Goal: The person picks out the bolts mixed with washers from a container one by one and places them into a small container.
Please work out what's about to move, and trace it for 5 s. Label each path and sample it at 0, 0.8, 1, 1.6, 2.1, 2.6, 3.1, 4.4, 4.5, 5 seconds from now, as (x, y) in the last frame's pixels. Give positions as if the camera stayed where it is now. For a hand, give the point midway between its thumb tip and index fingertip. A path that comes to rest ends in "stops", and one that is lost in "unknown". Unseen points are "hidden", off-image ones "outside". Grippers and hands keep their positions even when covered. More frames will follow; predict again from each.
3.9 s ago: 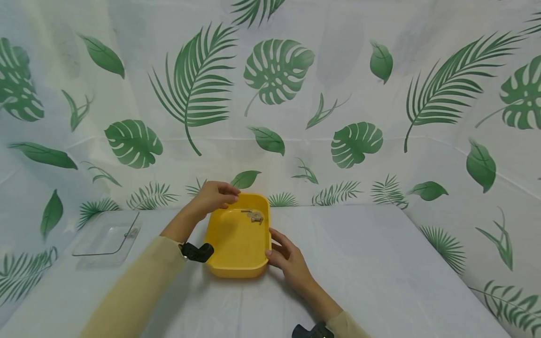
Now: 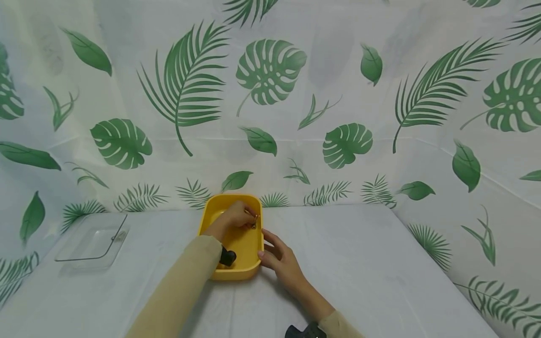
small metal bolt: hidden hidden hidden (257, 210) (255, 208) (242, 206) (224, 208) (145, 214) (140, 214) (120, 215)
left hand: (266, 219) (266, 214) (267, 213) (266, 211) (264, 209) (251, 206) (233, 207) (157, 210) (151, 210) (131, 213)

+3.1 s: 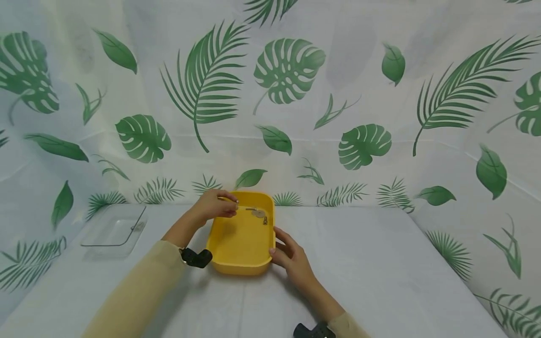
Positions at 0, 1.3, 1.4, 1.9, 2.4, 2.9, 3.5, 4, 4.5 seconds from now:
small metal bolt: (238, 205) (163, 207) (158, 207) (139, 207) (134, 218) (134, 221) hidden hidden hidden
left hand: (247, 204) (174, 204) (168, 204) (150, 206) (144, 217) (142, 222) (141, 223) (141, 224) (144, 213)

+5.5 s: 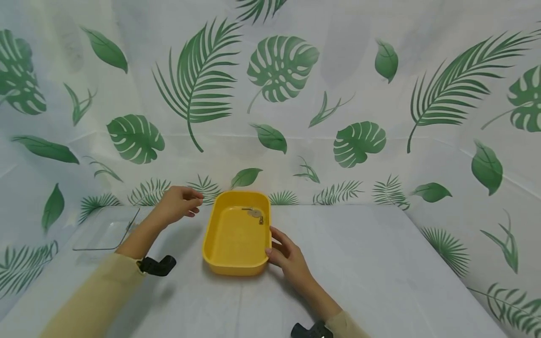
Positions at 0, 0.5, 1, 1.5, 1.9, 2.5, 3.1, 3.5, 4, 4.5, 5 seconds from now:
small metal bolt: (261, 221) (261, 221) (261, 221) (261, 221) (261, 221) (264, 218) (264, 214) (264, 211) (253, 208) (230, 207) (191, 211)
left hand: (213, 199) (245, 202) (263, 208) (266, 213) (270, 218) (273, 216) (274, 215) (273, 211) (263, 207) (241, 205) (204, 207)

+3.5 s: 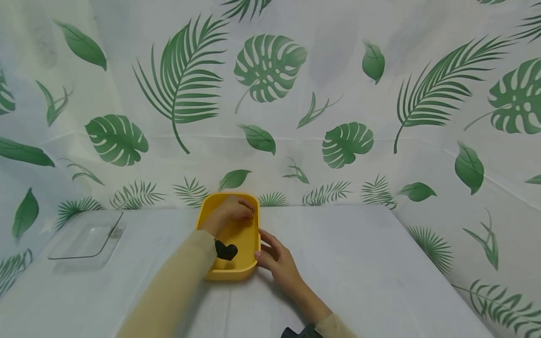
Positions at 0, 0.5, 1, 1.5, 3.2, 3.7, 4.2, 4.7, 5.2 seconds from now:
small metal bolt: (253, 213) (241, 210) (217, 210) (176, 214) hidden hidden hidden hidden hidden
left hand: (262, 213) (252, 209) (229, 208) (191, 210) (120, 231) unknown

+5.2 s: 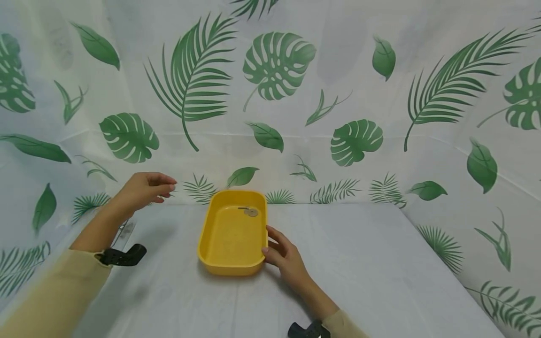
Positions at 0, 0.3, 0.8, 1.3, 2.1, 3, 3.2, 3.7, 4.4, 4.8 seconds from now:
left hand: (188, 184) (214, 187) (248, 194) (255, 200) (257, 211) (253, 214) (252, 214) (255, 210) (259, 206) (258, 200)

